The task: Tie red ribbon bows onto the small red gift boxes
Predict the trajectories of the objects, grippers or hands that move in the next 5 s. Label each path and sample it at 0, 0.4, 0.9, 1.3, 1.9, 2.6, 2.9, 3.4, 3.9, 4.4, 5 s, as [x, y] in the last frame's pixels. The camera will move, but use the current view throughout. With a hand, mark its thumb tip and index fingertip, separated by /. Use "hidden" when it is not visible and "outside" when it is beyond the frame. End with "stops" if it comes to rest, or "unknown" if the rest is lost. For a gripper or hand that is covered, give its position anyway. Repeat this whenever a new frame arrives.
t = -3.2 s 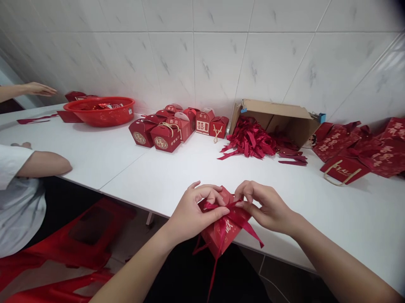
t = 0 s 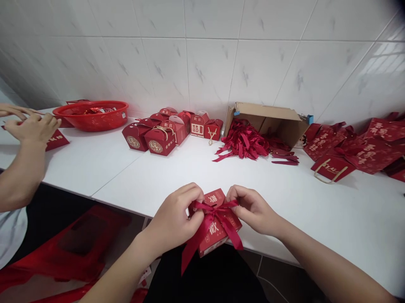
red gift box with printed characters: [216, 224] [215, 225] [218, 225] [218, 224] [217, 227] [216, 230] [216, 231] [216, 230] [213, 231] [210, 230] [282, 206]
red ribbon bow: [215, 210] [215, 210] [219, 212] [220, 211] [219, 213] [215, 220] [215, 218] [215, 217] [215, 216] [210, 219] [282, 192]
left hand: [195, 210]/[196, 213] [208, 207]/[205, 220] [220, 212]/[217, 213] [220, 212]/[217, 213] [220, 213]/[217, 214] [218, 220]/[218, 220] [218, 218]/[216, 220] [218, 216]/[214, 219] [214, 211]/[210, 217] [173, 191]/[185, 188] [184, 201]/[179, 203]
right hand: [230, 209]/[236, 209] [228, 208]/[226, 213] [228, 195]/[223, 206] [232, 193]/[231, 204] [225, 199]/[224, 211] [217, 207]/[240, 221] [210, 210]/[225, 228] [215, 205]/[229, 223] [219, 195]/[229, 221] [236, 236]/[229, 182] [293, 215]/[308, 185]

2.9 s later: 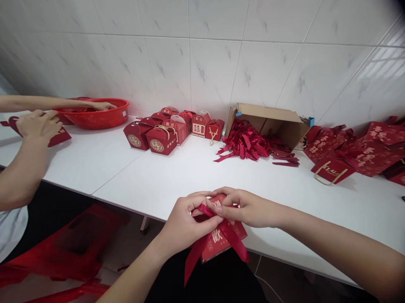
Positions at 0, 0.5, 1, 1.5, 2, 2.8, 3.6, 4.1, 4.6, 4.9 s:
red gift box with printed characters: [220, 231] [219, 230] [217, 230] [215, 230] [285, 207] [366, 169] stops
red ribbon bow: [218, 218] [219, 217] [219, 216] [214, 219] [284, 193] [378, 170] [378, 170] hidden hidden hidden
red satin ribbon: hidden hidden hidden hidden hidden hidden [196, 176] [209, 198] [235, 171] [289, 163]
left hand: [221, 217]/[219, 220] [221, 216]/[217, 219] [218, 211]/[213, 216] [176, 190]/[188, 188] [185, 200]/[180, 202] [185, 200]/[180, 203] [186, 198]/[179, 181] [179, 219]/[186, 228] [194, 219]/[190, 240] [235, 240]/[220, 261]
right hand: [214, 209]/[229, 227] [219, 204]/[233, 222] [223, 195]/[233, 220] [240, 236]/[233, 182] [295, 216]/[310, 187] [238, 153]/[241, 152] [196, 191]/[199, 190] [222, 196]/[214, 188] [280, 130]/[260, 114] [336, 106]/[281, 120]

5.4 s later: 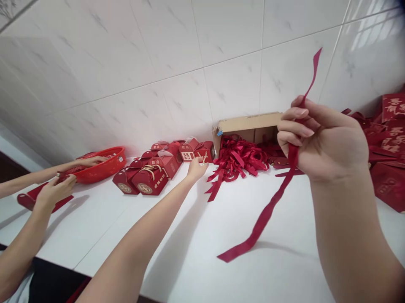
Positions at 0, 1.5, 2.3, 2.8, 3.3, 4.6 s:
shiny red gift box with gold rope handles: [204, 152] [189, 255] [194, 257] [189, 260] [197, 251] [213, 249]
red satin ribbon: [286, 180] [258, 256] [240, 256] [254, 276] [222, 229] [208, 235]
left hand: [210, 162]/[207, 161] [168, 222]/[169, 214] [188, 233]/[193, 234] [169, 226]/[174, 225] [170, 258]/[165, 254] [154, 255]/[153, 259]
right hand: [302, 107]/[266, 113] [213, 219]/[222, 221] [209, 226]/[220, 226] [180, 226]/[180, 235] [231, 176]/[240, 198] [201, 212]/[202, 215]

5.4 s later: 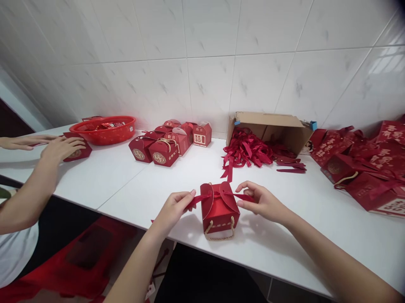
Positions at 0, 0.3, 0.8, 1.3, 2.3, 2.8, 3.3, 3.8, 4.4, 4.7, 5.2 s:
red satin ribbon: [218, 196] [219, 193] [220, 198] [222, 197] [219, 199] [221, 203] [222, 206] [225, 165] [227, 180] [224, 173] [221, 203]
left hand: [198, 191]/[191, 209] [198, 190]/[186, 203] [200, 199]/[188, 211] [186, 215]/[189, 216] [163, 162]/[163, 154] [205, 134]/[210, 132] [220, 126]/[231, 137] [236, 164]/[232, 169] [218, 162]/[232, 177] [182, 179]/[185, 174] [176, 200]/[175, 206]
right hand: [238, 199]/[239, 197] [244, 185]/[252, 196] [239, 194]/[249, 202] [258, 196]/[254, 205] [274, 164]/[269, 162] [264, 126]/[254, 130] [250, 127]/[237, 132] [235, 160]/[223, 163] [240, 169]/[221, 171] [278, 168]/[267, 166] [275, 201]/[270, 190]

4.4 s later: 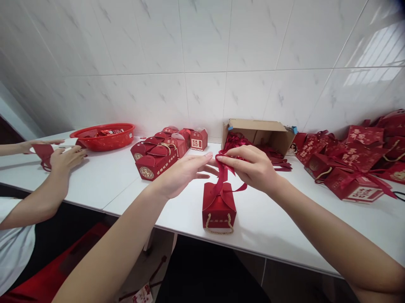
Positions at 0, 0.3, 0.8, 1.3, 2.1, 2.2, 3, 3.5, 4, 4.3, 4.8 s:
red satin ribbon: [222, 168] [220, 165] [219, 194] [220, 194] [219, 194] [219, 194] [227, 189] [225, 187] [219, 192] [216, 189] [220, 181]
left hand: [215, 154]/[226, 166] [188, 170]/[188, 168] [180, 192]/[179, 199] [210, 198]/[205, 191] [206, 192]/[198, 203] [204, 191]/[197, 201] [226, 199]/[222, 183] [219, 185]/[217, 175] [206, 190]/[203, 195] [208, 188]/[199, 200] [221, 168]/[224, 160]
right hand: [232, 160]/[218, 162] [260, 159]/[253, 159] [263, 190]/[259, 183] [229, 196]/[226, 188] [230, 192]/[240, 202] [230, 193]/[240, 202] [239, 182]/[243, 194] [227, 190]/[220, 186] [223, 185]/[220, 192] [220, 188]/[218, 192] [217, 191]/[219, 199]

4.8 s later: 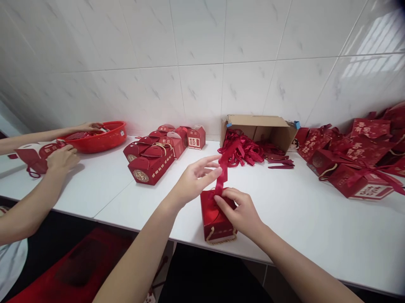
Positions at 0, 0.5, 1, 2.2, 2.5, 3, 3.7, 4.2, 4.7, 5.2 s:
shiny red gift box with gold rope handles: [218, 217] [218, 217] [218, 217] [215, 228] [216, 230] [214, 227] [217, 224] stops
red satin ribbon: [219, 187] [217, 194] [215, 196] [215, 205] [215, 209] [210, 212] [213, 213] [214, 210] [216, 207] [219, 209]
left hand: [220, 173]/[223, 163] [210, 198]/[208, 203] [209, 199]/[210, 198] [210, 206]/[212, 208] [210, 207]/[212, 209] [199, 205]/[205, 207] [207, 219]/[207, 213] [211, 209]/[206, 209] [215, 206]/[206, 207] [221, 204]/[217, 207]
right hand: [216, 197]/[218, 206] [219, 195]/[225, 193] [219, 200]/[217, 201] [223, 211]/[219, 202] [213, 202]/[212, 188] [224, 211]/[208, 216] [225, 212]/[211, 223] [226, 211]/[213, 222] [227, 210]/[214, 223] [228, 202]/[226, 206]

